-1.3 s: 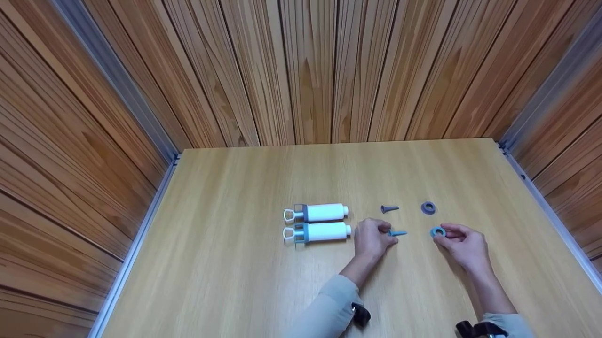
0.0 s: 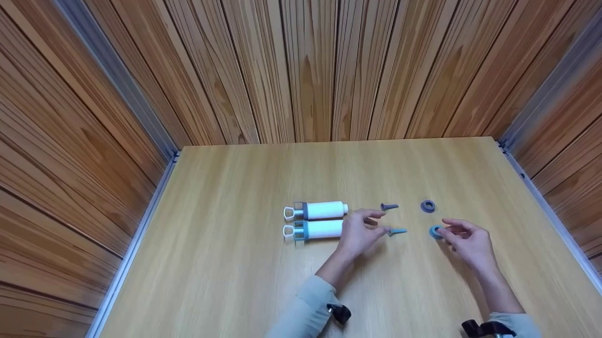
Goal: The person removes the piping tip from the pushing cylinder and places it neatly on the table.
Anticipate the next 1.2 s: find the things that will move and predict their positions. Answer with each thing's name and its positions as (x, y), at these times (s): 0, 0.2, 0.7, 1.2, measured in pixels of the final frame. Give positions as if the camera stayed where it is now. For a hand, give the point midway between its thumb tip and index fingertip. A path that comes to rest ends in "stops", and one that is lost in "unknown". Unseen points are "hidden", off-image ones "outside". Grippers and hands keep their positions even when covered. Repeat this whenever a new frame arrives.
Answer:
left hand: (392, 221) (386, 216) (358, 211) (326, 212)
right hand: (446, 226) (451, 223) (455, 219) (459, 216)

